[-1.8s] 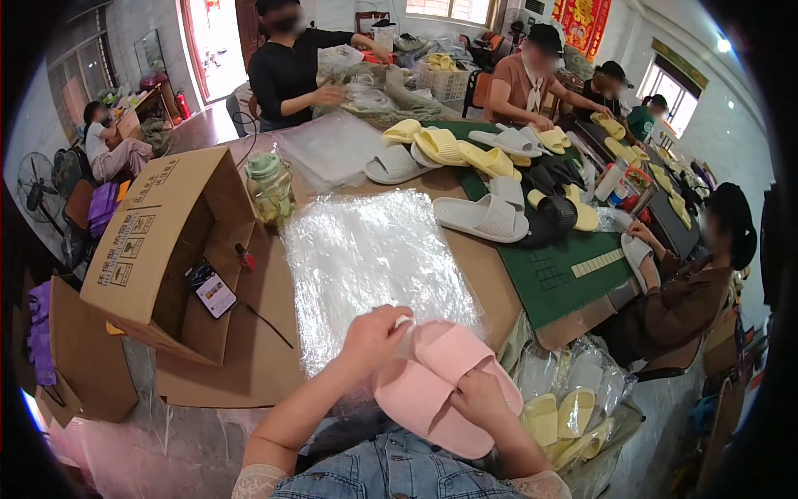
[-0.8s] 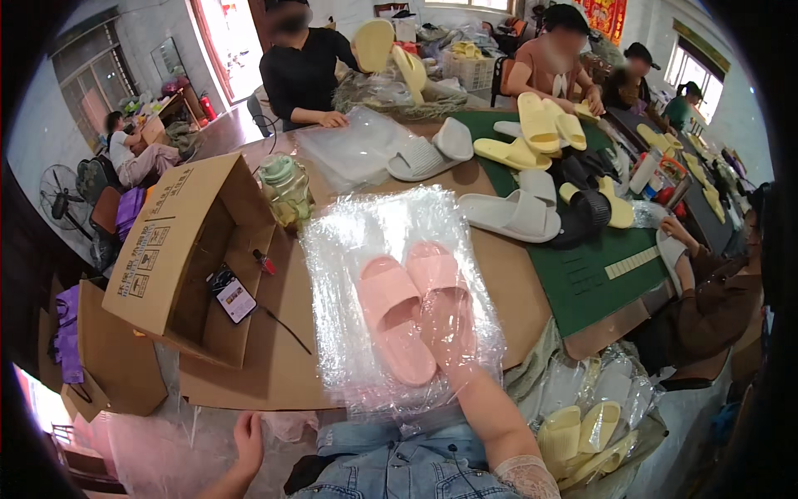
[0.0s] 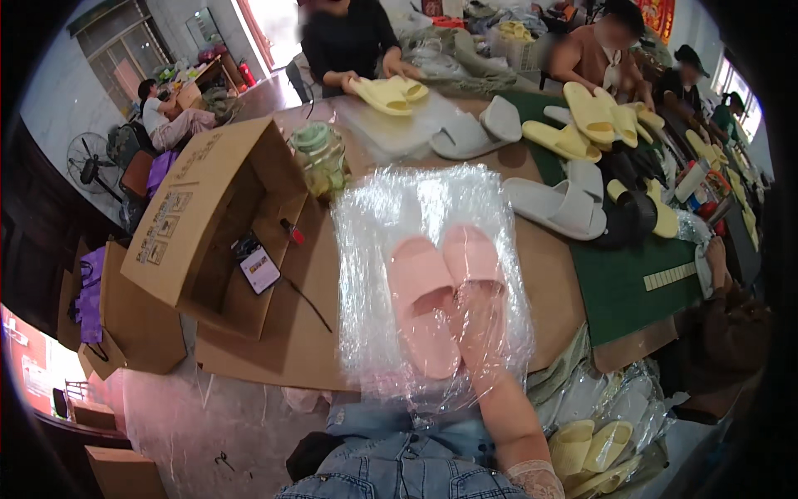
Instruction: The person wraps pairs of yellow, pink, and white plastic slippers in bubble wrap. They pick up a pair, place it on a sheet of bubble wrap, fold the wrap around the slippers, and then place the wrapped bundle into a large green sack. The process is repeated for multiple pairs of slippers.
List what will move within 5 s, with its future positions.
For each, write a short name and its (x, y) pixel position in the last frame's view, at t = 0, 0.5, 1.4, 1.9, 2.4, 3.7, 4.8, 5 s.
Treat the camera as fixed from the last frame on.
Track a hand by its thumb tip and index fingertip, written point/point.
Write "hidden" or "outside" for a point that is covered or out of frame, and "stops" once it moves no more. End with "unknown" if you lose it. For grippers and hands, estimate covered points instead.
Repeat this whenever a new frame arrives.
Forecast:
pair of pink slippers: (446, 297) (449, 297) (448, 296) (447, 297) (447, 296) (452, 272) (459, 273) (459, 273)
clear plastic bag: (436, 297) (440, 291) (439, 286) (438, 286) (438, 286) (440, 283) (443, 279) (445, 276)
left hand: (316, 433)/(318, 438) (338, 381)/(339, 385) (344, 365)/(345, 368) (345, 365)/(346, 369) (345, 368)/(346, 371) (422, 325)/(406, 272) (423, 333)/(424, 285) (422, 331)/(419, 283)
right hand: (459, 304)/(472, 290) (455, 299)/(467, 286) (453, 298)/(465, 287) (450, 303)/(463, 293) (450, 307)/(464, 299) (452, 272)/(461, 262) (492, 191)/(502, 191) (494, 192)/(504, 193)

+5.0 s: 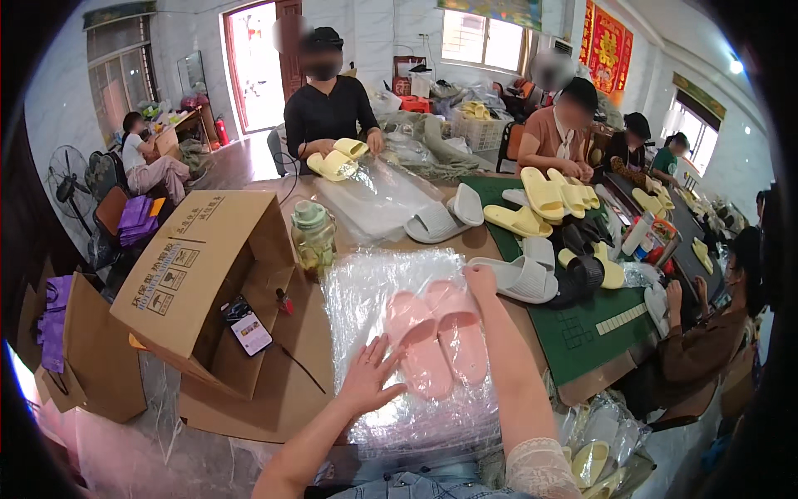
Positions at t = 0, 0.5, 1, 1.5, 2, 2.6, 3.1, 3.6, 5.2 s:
pair of pink slippers: (436, 337) (438, 334) (456, 357) (626, 434) (585, 473) outside outside hidden (595, 498)
pair of white slippers: (657, 306) (657, 306) (657, 306) (657, 306) (657, 306) (657, 306) (657, 306) (592, 342) (565, 377)
clear plastic bag: (421, 342) (432, 343) (467, 359) (626, 438) (587, 471) outside outside hidden (598, 497)
left hand: (407, 388)/(402, 348) (398, 384)/(384, 341) (396, 380)/(383, 344) (384, 380)/(379, 347) (379, 378)/(378, 346) unknown
right hand: (460, 269)/(468, 269) (442, 329)/(455, 327) (458, 358)/(466, 357) (628, 431)/(623, 437) (584, 479)/(580, 481) outside outside (602, 350)/(611, 333) (570, 377)/(579, 379)

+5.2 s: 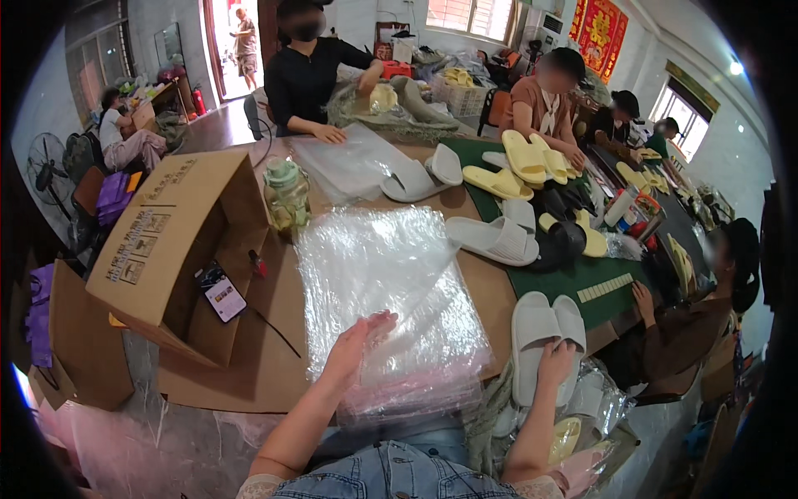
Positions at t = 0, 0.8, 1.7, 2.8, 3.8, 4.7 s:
pair of white slippers: (546, 343) (547, 347) (547, 347) (542, 337) (516, 331) (452, 313)
clear plastic bag: (384, 297) (341, 262) (380, 304) (383, 300) (383, 300) (374, 308)
left hand: (365, 321)/(386, 314) (334, 338)/(349, 317) (389, 382)/(381, 332) (392, 378)/(386, 322) (387, 307)/(381, 278) (383, 376)/(387, 354)
right hand: (551, 344)/(560, 346) (413, 313)/(413, 292) (436, 300)/(452, 258) (554, 340)/(565, 338) (525, 339)/(524, 334) (458, 311)/(468, 318)

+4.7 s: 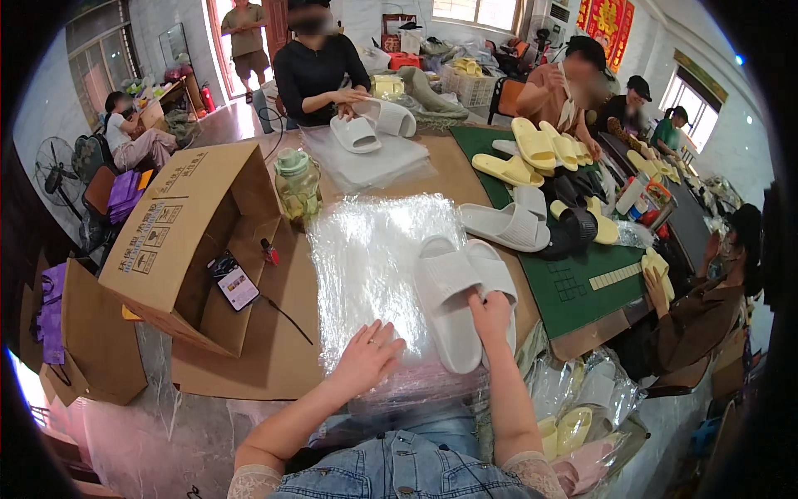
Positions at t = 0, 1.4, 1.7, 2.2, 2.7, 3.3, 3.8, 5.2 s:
pair of white slippers: (465, 299) (425, 335) (429, 335) (419, 346) (408, 328) (414, 288) (415, 298) (600, 402)
clear plastic bag: (387, 293) (402, 293) (404, 294) (399, 293) (400, 291) (409, 296) (404, 301) (599, 405)
left hand: (395, 363)/(400, 340) (416, 360)/(433, 339) (425, 380)/(445, 356) (406, 272)/(404, 248) (432, 354)/(432, 319) (441, 375)/(448, 350) (375, 308)/(365, 281) (374, 324)/(370, 296)
right hand: (471, 298)/(481, 305) (426, 348)/(437, 350) (434, 348)/(438, 346) (416, 354)/(432, 357) (415, 341)/(420, 336) (411, 286)/(420, 292) (432, 378)/(430, 375) (596, 405)/(595, 415)

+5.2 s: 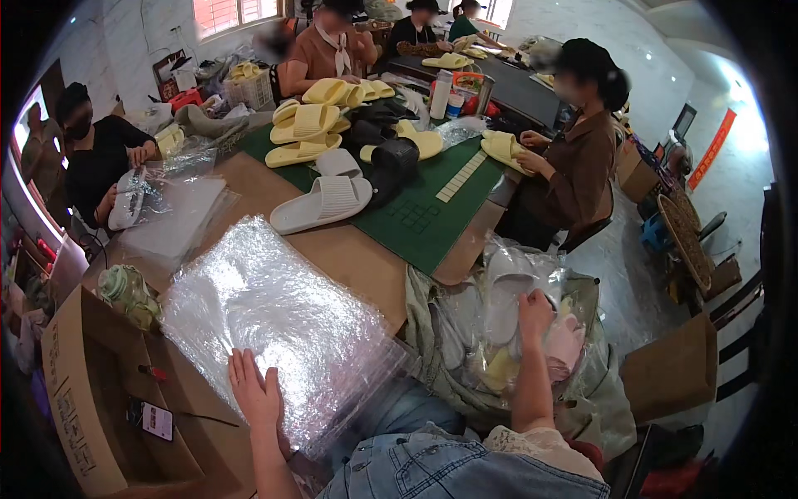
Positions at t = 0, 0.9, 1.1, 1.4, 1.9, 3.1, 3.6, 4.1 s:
pair of white slippers: (521, 293) (503, 306) (489, 321) stops
pair of white slippers: (325, 196) (325, 196) (325, 196) (316, 198) (347, 176) (375, 246) (374, 248) (393, 250)
clear plastic bag: (521, 299) (505, 306) (491, 318) stops
right hand: (522, 293)/(529, 301) (493, 316)/(506, 316) (436, 295)/(443, 287) (338, 205)/(351, 193) (363, 150)/(373, 147) (379, 193)/(374, 182) (370, 251)/(387, 236) (399, 242)/(409, 245)

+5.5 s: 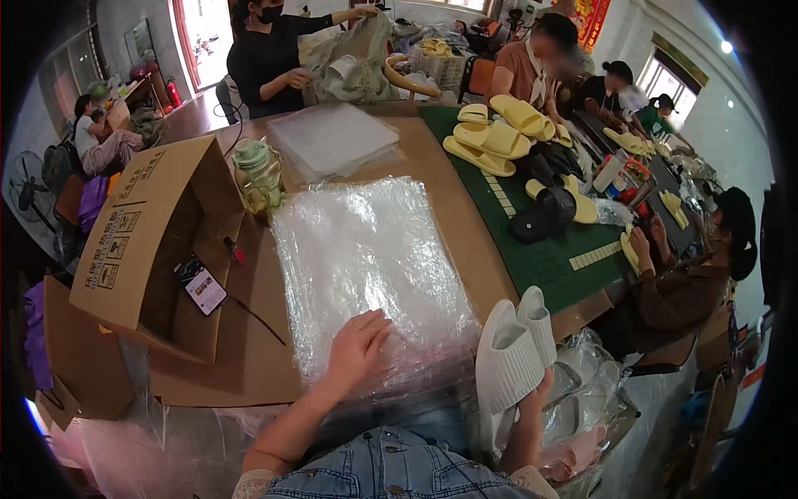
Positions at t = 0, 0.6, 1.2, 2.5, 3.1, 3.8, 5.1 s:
pair of white slippers: (514, 362) (500, 348) (432, 299) (439, 369) (390, 287) (397, 292) (391, 286)
clear plastic bag: (372, 281) (349, 245) (357, 281) (364, 270) (376, 291) (381, 294) (368, 288)
left hand: (385, 334)/(386, 321) (319, 292)/(335, 280) (390, 389)/(398, 371) (409, 332)/(410, 325) (436, 381)/(439, 373) (355, 309)/(346, 275) (336, 308)/(332, 277)
right hand: (523, 369)/(526, 353) (509, 358)/(512, 344) (436, 312)/(442, 303) (444, 371)/(454, 368) (398, 301)/(408, 299) (439, 429)/(425, 415) (384, 289)/(395, 296)

